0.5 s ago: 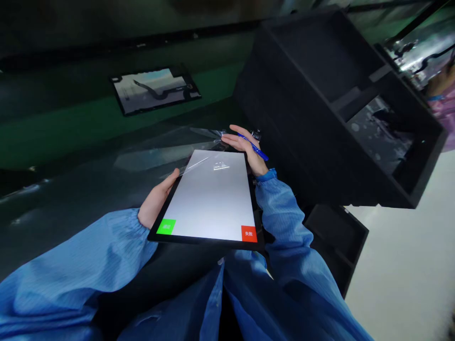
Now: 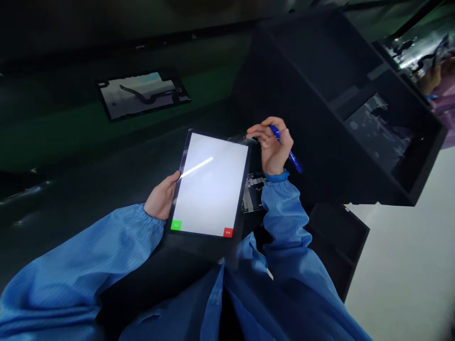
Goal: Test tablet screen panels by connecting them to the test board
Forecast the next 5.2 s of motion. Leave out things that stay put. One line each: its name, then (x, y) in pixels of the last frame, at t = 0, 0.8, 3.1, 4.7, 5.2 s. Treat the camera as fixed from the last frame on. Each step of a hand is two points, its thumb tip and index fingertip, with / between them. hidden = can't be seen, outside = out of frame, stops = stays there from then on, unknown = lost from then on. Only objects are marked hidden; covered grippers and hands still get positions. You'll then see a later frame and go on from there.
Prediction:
tablet screen panel: (210, 186) (209, 184) hidden (103, 96) (103, 96)
tablet screen panel: (378, 131) (378, 131) (378, 131) outside (257, 153)
blue pen: (286, 148) (241, 204) (272, 191) (269, 217) (273, 214)
right hand: (287, 125)/(266, 125) (221, 192)/(220, 182) (274, 162)/(270, 141) (274, 195)/(271, 187) (271, 190)/(269, 184)

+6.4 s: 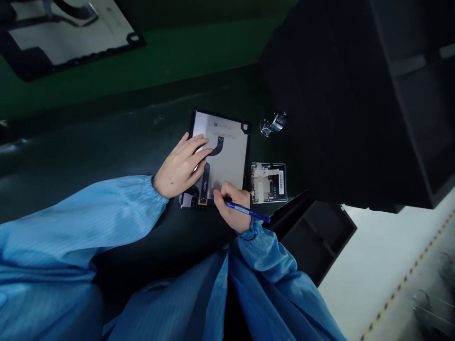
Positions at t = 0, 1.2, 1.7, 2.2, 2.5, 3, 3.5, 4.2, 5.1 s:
tablet screen panel: (218, 159) (217, 162) (223, 161) (217, 161) (218, 161) (218, 160) (218, 161) (221, 162) (284, 175)
blue pen: (243, 209) (253, 157) (292, 185) (276, 185) (275, 184) (274, 184) (273, 184) (268, 180) (330, 198)
left hand: (203, 162)/(214, 152) (221, 158)/(227, 140) (251, 182)/(253, 179) (242, 183)/(241, 183) (243, 184)/(242, 185) (243, 184)/(242, 185) (243, 184)/(242, 185) (240, 180)/(245, 177) (233, 165)/(241, 162)
right hand: (215, 190)/(227, 204) (230, 153)/(247, 156) (269, 185)/(279, 183) (264, 176)/(267, 176) (262, 176)/(266, 176) (262, 176)/(265, 176) (262, 176)/(264, 176) (260, 172)/(260, 171) (304, 177)/(302, 150)

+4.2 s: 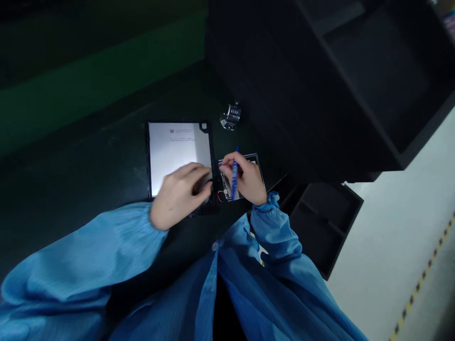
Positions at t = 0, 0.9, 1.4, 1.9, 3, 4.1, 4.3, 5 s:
tablet screen panel: (181, 166) (238, 166) (175, 173) hidden (182, 173) (191, 189) (195, 192) (187, 192)
blue pen: (235, 173) (283, 180) (264, 177) (255, 174) (228, 198) (322, 241) (309, 234) (242, 125)
left hand: (203, 180)/(209, 175) (181, 168)/(196, 162) (136, 168)/(161, 159) unknown
right hand: (224, 167)/(225, 166) (250, 165)/(247, 136) (242, 165)/(240, 154) (248, 164)/(245, 171) (206, 185)/(234, 142) (258, 220)/(271, 226) (228, 214)/(257, 230) (217, 114)/(213, 74)

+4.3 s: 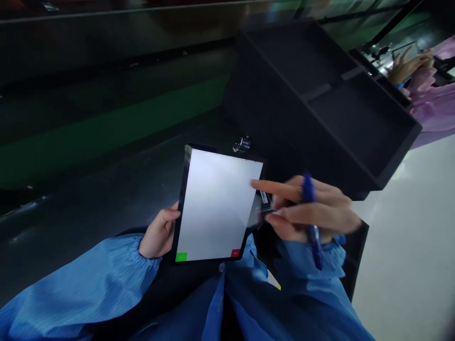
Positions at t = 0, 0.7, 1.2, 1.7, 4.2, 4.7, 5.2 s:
tablet screen panel: (217, 205) (208, 205) (204, 204) (203, 198) (188, 189) (170, 167) (146, 138)
blue pen: (312, 221) (257, 154) (244, 155) (264, 148) (252, 200) (239, 195) (248, 156)
left hand: (181, 211)/(197, 199) (171, 199)/(181, 187) (171, 193)/(186, 184) (172, 190)/(171, 186) (160, 197)/(155, 189) unknown
right hand: (258, 211)/(277, 225) (243, 148)/(237, 122) (233, 143)/(220, 141) (264, 134)/(246, 137) (242, 193)/(242, 191) (235, 195)/(238, 190) (244, 150)/(240, 137)

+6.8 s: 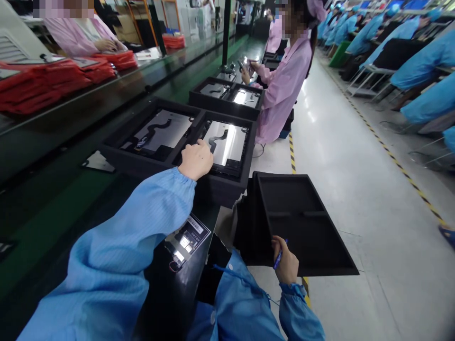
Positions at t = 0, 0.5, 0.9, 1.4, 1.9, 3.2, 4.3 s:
tablet screen panel: (224, 145) (222, 141) (186, 184) (118, 265) (119, 265) (89, 279) (118, 258)
blue pen: (278, 259) (275, 252) (272, 248) (218, 247) (151, 274) (104, 250) (179, 230)
black foam tray: (304, 223) (304, 222) (291, 219) stops
left hand: (206, 151)/(198, 145) (203, 142)/(196, 140) unknown
right hand: (276, 243)/(273, 239) (271, 240)/(266, 237) (264, 229)/(261, 225) (209, 235)/(204, 229) (116, 291)/(136, 288) (81, 274)/(106, 252) (163, 231)/(166, 230)

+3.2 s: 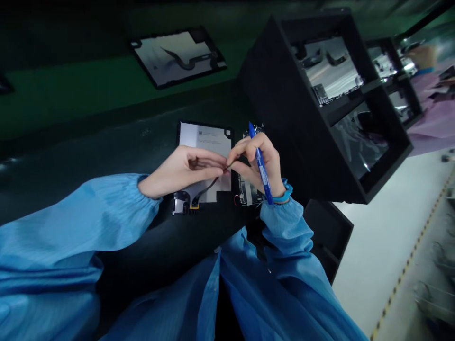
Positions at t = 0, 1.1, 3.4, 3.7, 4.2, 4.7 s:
tablet screen panel: (204, 167) (205, 163) (235, 230) (221, 175) (184, 173) (193, 170)
blue pen: (260, 163) (265, 186) (294, 201) (273, 192) (271, 186) (276, 192)
left hand: (223, 172)/(226, 163) (235, 187)/(232, 187) (219, 180)/(233, 179) (174, 156)/(194, 159) (150, 165)/(150, 152) (163, 166)/(166, 157)
right hand: (230, 166)/(250, 163) (253, 175)/(254, 175) (274, 194)/(287, 147) (253, 178)/(258, 149) (266, 175)/(262, 180) (260, 176)/(264, 162)

